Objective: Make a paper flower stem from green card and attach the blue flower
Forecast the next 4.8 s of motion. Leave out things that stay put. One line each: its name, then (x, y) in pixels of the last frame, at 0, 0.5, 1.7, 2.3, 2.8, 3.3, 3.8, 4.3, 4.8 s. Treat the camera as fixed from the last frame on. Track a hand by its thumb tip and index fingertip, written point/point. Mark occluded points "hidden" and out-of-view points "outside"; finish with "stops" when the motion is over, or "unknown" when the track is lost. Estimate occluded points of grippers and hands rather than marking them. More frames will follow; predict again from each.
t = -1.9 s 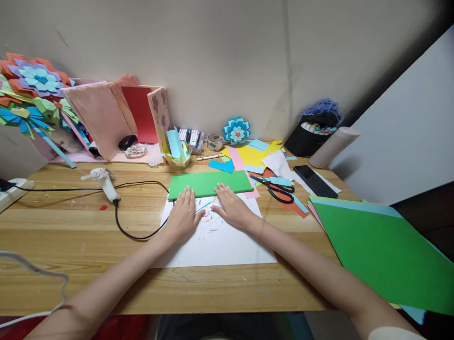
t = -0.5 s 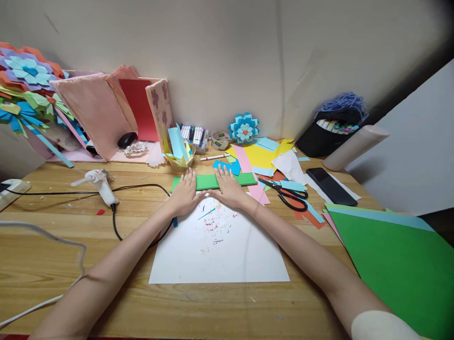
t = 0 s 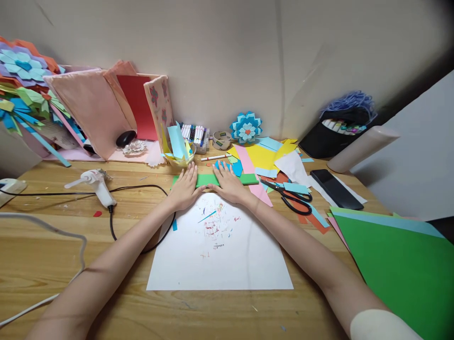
green card sheet rolled into a stem: (213, 180) (211, 179) (211, 174) (210, 173) (212, 167) (216, 181) (216, 192) (216, 197) (226, 205)
left hand: (206, 186)/(199, 167) (202, 174)/(198, 162) (203, 162)/(207, 161) (202, 175)/(199, 176) (204, 170)/(202, 172) (207, 185)/(202, 184) (192, 189)/(196, 192) (199, 202)/(195, 202) (203, 206)/(206, 208)

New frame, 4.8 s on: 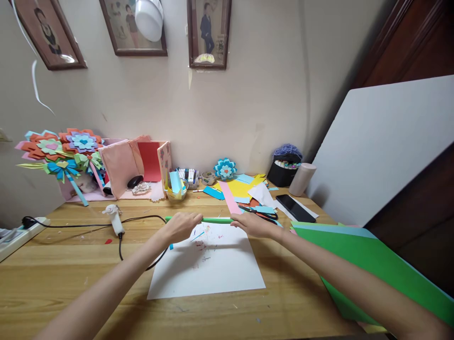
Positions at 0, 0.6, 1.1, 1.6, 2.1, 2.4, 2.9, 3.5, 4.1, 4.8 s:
green card sheet rolled into a stem: (210, 220) (218, 210) (216, 205) (206, 217) (210, 220) (212, 225) (222, 221) (221, 227) (218, 225) (215, 223)
left hand: (194, 222)/(196, 225) (196, 200)/(195, 203) (209, 200)/(213, 206) (204, 210)/(204, 212) (205, 214)/(206, 215) (214, 217)/(212, 216) (220, 222)/(215, 215) (200, 220)/(186, 205) (195, 237)/(200, 232) (202, 234)/(206, 234)
right hand: (232, 224)/(236, 228) (251, 221)/(251, 223) (241, 218)/(241, 219) (229, 230)/(227, 232) (228, 228)/(223, 234) (226, 235)/(225, 240) (238, 224)/(239, 229) (243, 220)/(243, 224) (235, 207)/(231, 209) (227, 232)/(223, 232)

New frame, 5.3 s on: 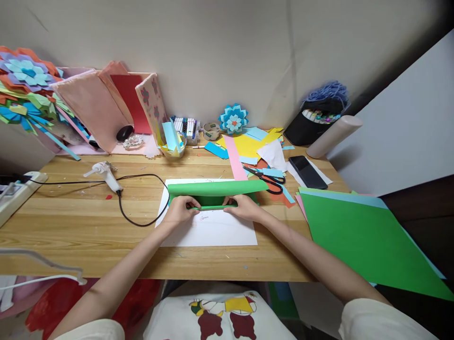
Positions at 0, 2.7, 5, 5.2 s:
green card sheet rolled into a stem: (215, 193) (213, 193) (216, 202) (213, 194)
left hand: (199, 211)/(200, 209) (188, 210)/(191, 210) (171, 212)/(175, 213) (173, 217)/(174, 218)

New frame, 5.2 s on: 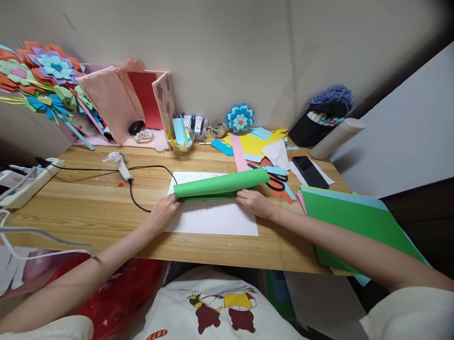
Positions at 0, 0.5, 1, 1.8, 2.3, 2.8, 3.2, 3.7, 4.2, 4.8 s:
left hand: (180, 204)/(181, 206) (181, 202)/(182, 204) (189, 206)/(189, 207) (199, 194)/(201, 196) (200, 193)/(198, 193) (192, 199)/(196, 199) (192, 196)/(196, 197) (194, 196)/(196, 197) (194, 191)/(194, 193) (192, 192)/(193, 193)
right hand: (239, 200)/(239, 207) (233, 199)/(232, 201) (230, 201)/(228, 203) (229, 192)/(228, 198) (229, 191)/(226, 194) (229, 198)/(227, 199) (230, 197)/(229, 199) (231, 194)/(228, 195) (228, 188)/(224, 191) (227, 189)/(224, 192)

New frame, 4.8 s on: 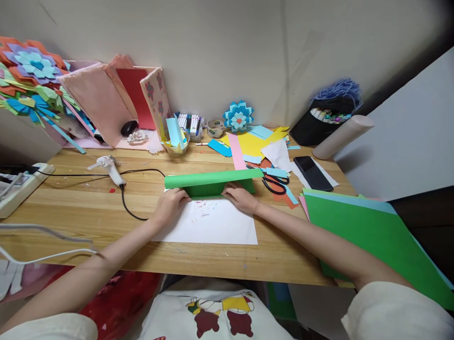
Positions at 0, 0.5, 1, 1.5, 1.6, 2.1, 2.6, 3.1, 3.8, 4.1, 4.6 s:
left hand: (187, 199)/(187, 199) (182, 201)/(188, 200) (183, 194)/(187, 196) (185, 192)/(189, 194) (183, 194)/(191, 195) (186, 198)/(189, 200) (188, 191)/(190, 193) (189, 189)/(188, 190) (185, 197)/(190, 196) (192, 199)/(193, 197) (197, 201)/(195, 195)
right hand: (224, 195)/(221, 197) (224, 197)/(220, 198) (223, 192)/(220, 194) (221, 190)/(221, 191) (221, 190)/(220, 191) (221, 193)/(219, 192) (221, 190)/(220, 191) (220, 190)/(220, 187) (223, 187)/(217, 188) (218, 196)/(215, 190) (213, 199)/(212, 185)

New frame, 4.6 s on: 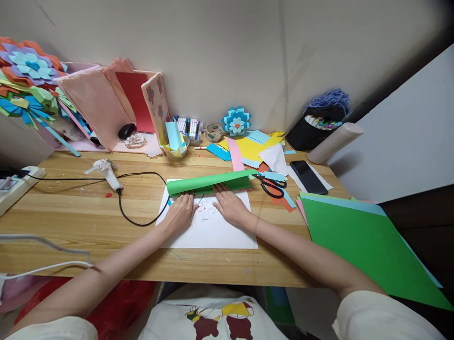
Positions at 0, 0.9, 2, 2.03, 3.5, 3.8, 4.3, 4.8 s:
green card sheet rolled into a stem: (210, 184) (208, 178) (206, 176) stops
left hand: (198, 205)/(195, 199) (191, 195)/(195, 188) (189, 187)/(188, 188) (188, 187)/(188, 188) (187, 193)/(192, 185) (199, 193)/(193, 183) (202, 192)/(195, 177) (189, 186)/(195, 177)
right hand: (213, 204)/(213, 189) (211, 197)/(210, 182) (214, 183)/(212, 186) (214, 183)/(212, 185) (215, 184)/(216, 185) (215, 177)/(214, 179) (211, 174)/(214, 161) (212, 178)/(209, 173)

